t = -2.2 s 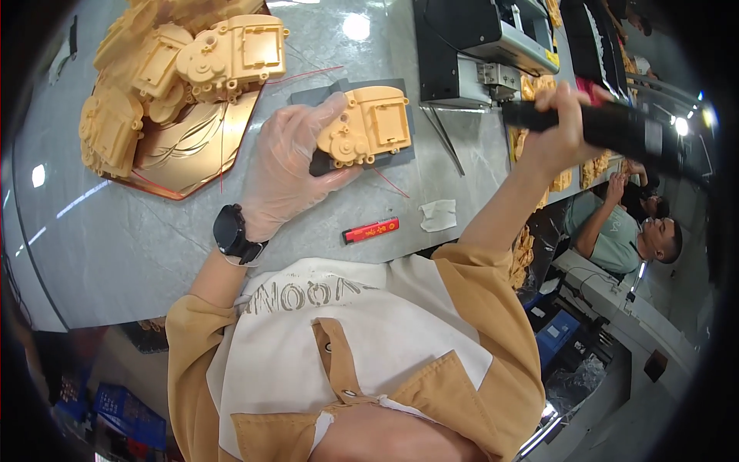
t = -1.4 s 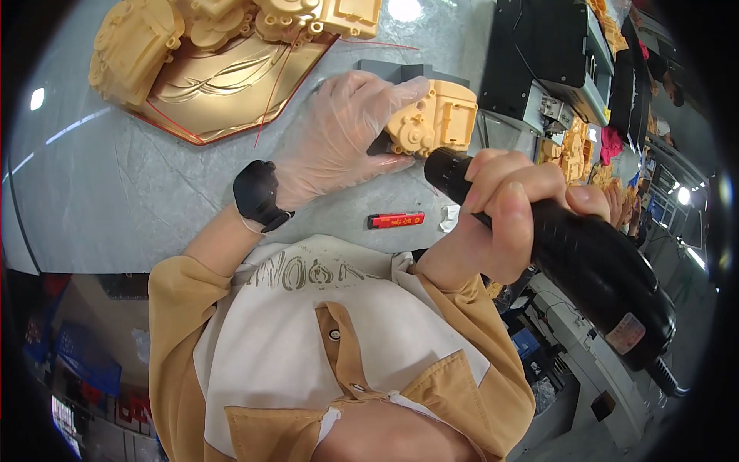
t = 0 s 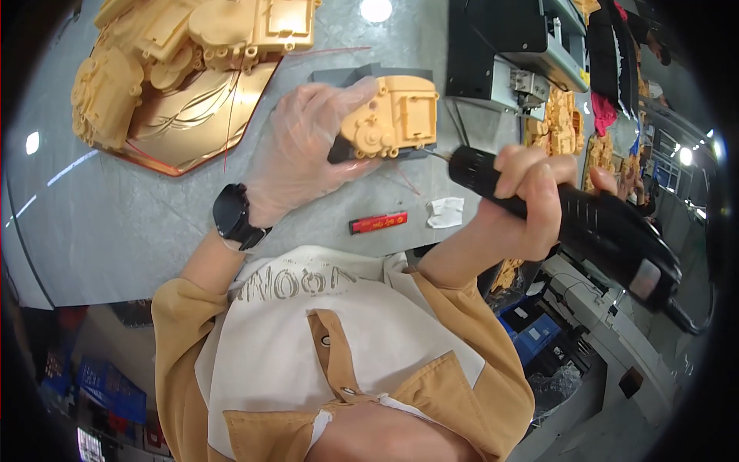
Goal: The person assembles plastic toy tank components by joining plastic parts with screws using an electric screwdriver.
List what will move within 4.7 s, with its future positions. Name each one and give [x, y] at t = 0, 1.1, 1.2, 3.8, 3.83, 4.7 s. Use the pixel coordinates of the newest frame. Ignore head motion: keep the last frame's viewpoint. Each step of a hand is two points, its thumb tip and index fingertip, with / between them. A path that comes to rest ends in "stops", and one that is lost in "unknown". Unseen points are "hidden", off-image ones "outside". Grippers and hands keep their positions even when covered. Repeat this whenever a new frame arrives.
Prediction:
black electric screwdriver: [572, 219] [540, 81] [525, 67] [541, 180] stops
tan plastic gearbox housing: [107, 97] [107, 97] [107, 97] [398, 112] [413, 101] [406, 96]
left hand: [363, 162]/[372, 92] [363, 167]/[364, 83] [369, 161]/[365, 82] [409, 149]/[411, 32] [415, 150]/[415, 39] [372, 126]/[439, 63]
right hand: [550, 175]/[612, 164] [465, 43]/outside [455, 44]/outside [514, 144]/[545, 139] [514, 145]/[545, 140] [508, 139]/[546, 135]

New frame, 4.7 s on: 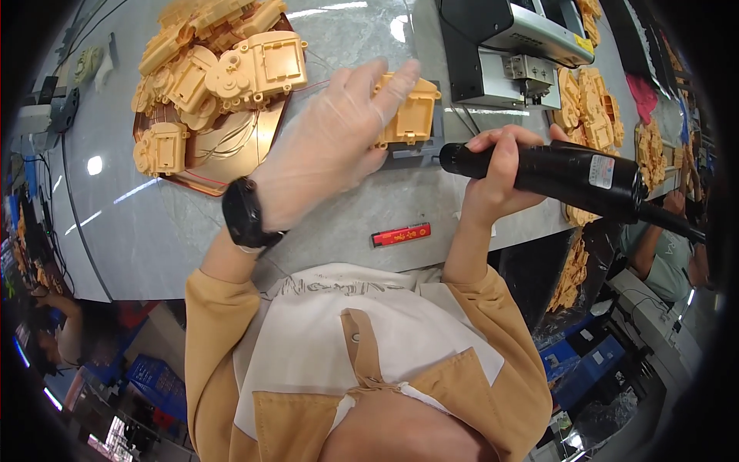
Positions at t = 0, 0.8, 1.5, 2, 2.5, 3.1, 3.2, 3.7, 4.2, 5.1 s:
black electric screwdriver: [551, 174] [540, 199] [617, 178] [557, 189] [538, 187] [622, 154] [578, 225] [446, 219] [465, 215] [530, 139]
tan plastic gearbox housing: [395, 111] [388, 125] [381, 122] [381, 131] [381, 129] [385, 131] [384, 132] stops
left hand: [374, 144]/[415, 71] [412, 147]/[411, 80] [365, 165]/[353, 115] [374, 177]/[359, 128] [373, 174]/[362, 117] [365, 171]/[359, 118] [373, 175]/[367, 117] [372, 177]/[364, 118] [368, 176]/[361, 119] [374, 172]/[357, 110]
right hand: [506, 134]/[556, 122] [473, 148]/[538, 140] [587, 131]/[642, 116] [481, 134]/[573, 99] [468, 145]/[543, 91] [583, 105]/[631, 97] [540, 181]/[626, 157] [394, 181]/[453, 106] [394, 188]/[484, 123] [433, 82]/[537, 28]

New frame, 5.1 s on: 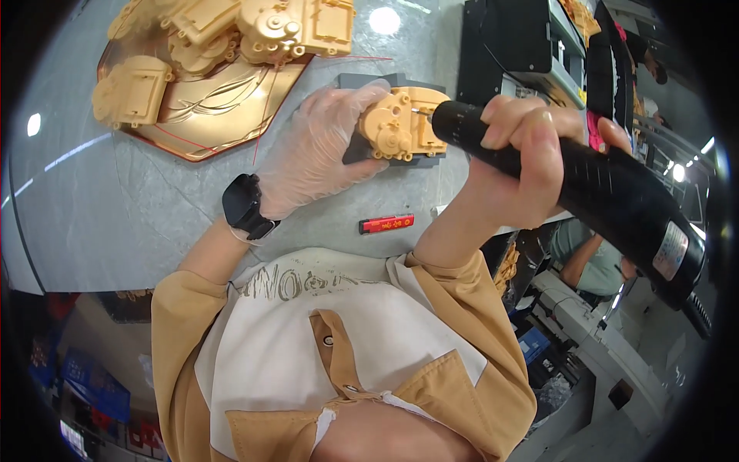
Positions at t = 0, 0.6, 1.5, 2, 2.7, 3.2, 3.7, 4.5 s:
black electric screwdriver: [583, 179] [561, 106] [522, 195] [528, 192] [529, 191] [531, 191] [569, 227] [608, 207]
tan plastic gearbox housing: [404, 124] [300, 160] [106, 275] hidden hidden hidden hidden hidden
tan plastic gearbox housing: [131, 91] [131, 91] [131, 91] [131, 91] [412, 120] [407, 115] [403, 115] [399, 120]
right hand: [547, 122]/[599, 108] [481, 48]/[539, 39] [488, 159]/[531, 154] [496, 155]/[535, 149] [478, 145]/[524, 144] [483, 144]/[527, 141] [554, 188]/[591, 186] [606, 165]/[631, 180]

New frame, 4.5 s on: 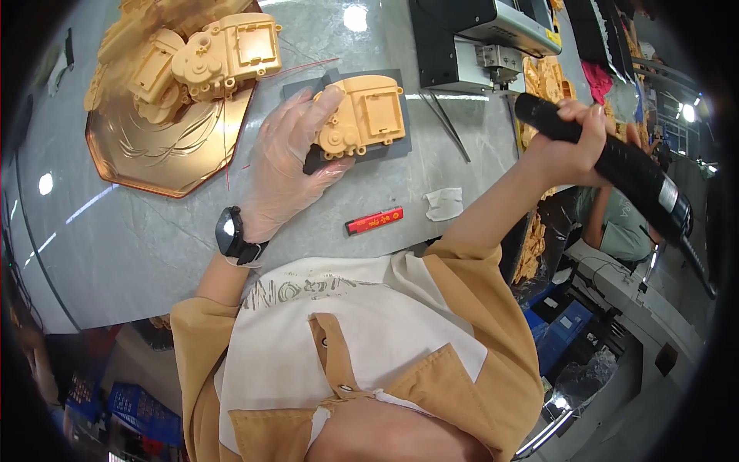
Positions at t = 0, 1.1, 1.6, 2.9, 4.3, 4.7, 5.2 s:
black electric screwdriver: [612, 159] [535, 179] [540, 172] [480, 205] [506, 198] [505, 203] [489, 218]
left hand: [345, 162]/[341, 97] [344, 165]/[336, 103] [344, 165]/[331, 100] [350, 171]/[337, 99] [343, 173]/[342, 159] [341, 176]/[338, 166] [342, 180]/[334, 170]
right hand: [597, 110]/[632, 122] [458, 130]/[535, 105] [487, 135]/[544, 109] [447, 187]/[556, 129] [541, 191]/[587, 131] [542, 199]/[589, 142] [512, 216]/[583, 154]

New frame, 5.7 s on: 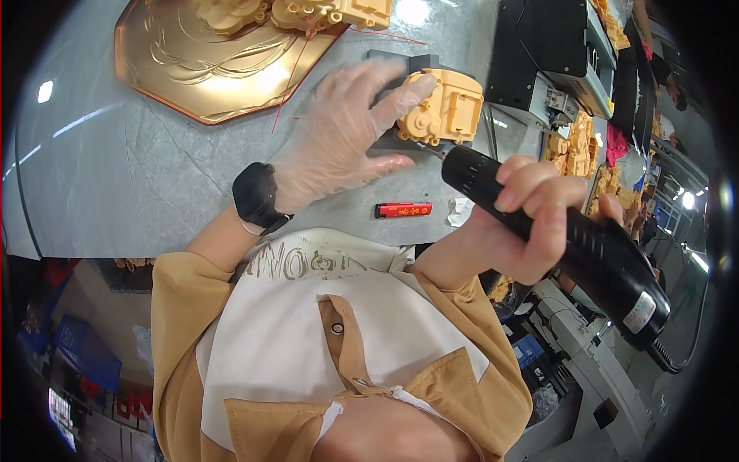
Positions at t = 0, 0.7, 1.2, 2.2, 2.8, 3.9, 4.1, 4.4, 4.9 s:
black electric screwdriver: [563, 237] [562, 208] [635, 208] [593, 125] [594, 114] [595, 102] [617, 231] [571, 192] [587, 162]
tan plastic gearbox housing: [439, 107] [440, 108] [433, 112] [431, 113] [432, 114] [435, 111] [452, 111] [506, 91] [161, 273]
left hand: [402, 154]/[431, 88] [391, 147]/[429, 86] [391, 144]/[425, 86] [394, 153]/[413, 70] [391, 153]/[416, 76] [409, 151]/[425, 73] [445, 130]/[430, 52] [503, 111]/[482, 58] [159, 283]/[159, 275]
right hand: [566, 224]/[628, 200] [507, 157]/[579, 145] [639, 170]/[657, 187] [553, 61]/[605, 55] [571, 70]/[626, 59] [538, 47]/[584, 48] [614, 182]/[617, 178] [563, 159]/[572, 156] [571, 130]/[595, 135]

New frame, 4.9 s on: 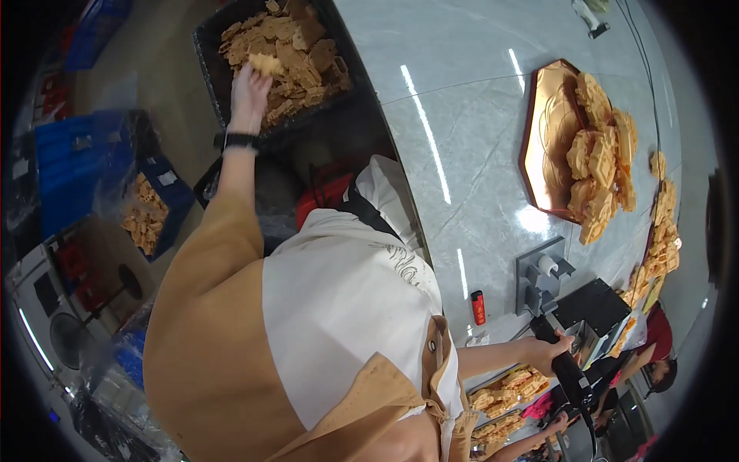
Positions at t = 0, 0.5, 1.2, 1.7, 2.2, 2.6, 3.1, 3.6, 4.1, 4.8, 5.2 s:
black electric screwdriver: [563, 364] [536, 384] [531, 386] [537, 367] [537, 382] [541, 370] [540, 373] [539, 392] [546, 390] [569, 228] [571, 236]
left hand: [256, 64]/[259, 63] [345, 97]/[351, 78] [282, 61]/[268, 44] [286, 98]/[278, 80] [285, 118]/[284, 97] [309, 109]/[304, 85] [314, 113]/[303, 93] [315, 121]/[310, 118] [313, 125]/[310, 114] [290, 112]/[302, 129] [298, 113]/[302, 113]
right hand: [574, 339]/[579, 354] [555, 361]/[560, 373] [552, 362]/[559, 375] [559, 350]/[569, 365] [559, 360]/[567, 373] [562, 350]/[572, 362] [561, 354]/[571, 364] [559, 377]/[570, 383] [559, 375]/[577, 382] [581, 204]/[596, 188] [581, 214]/[596, 199]

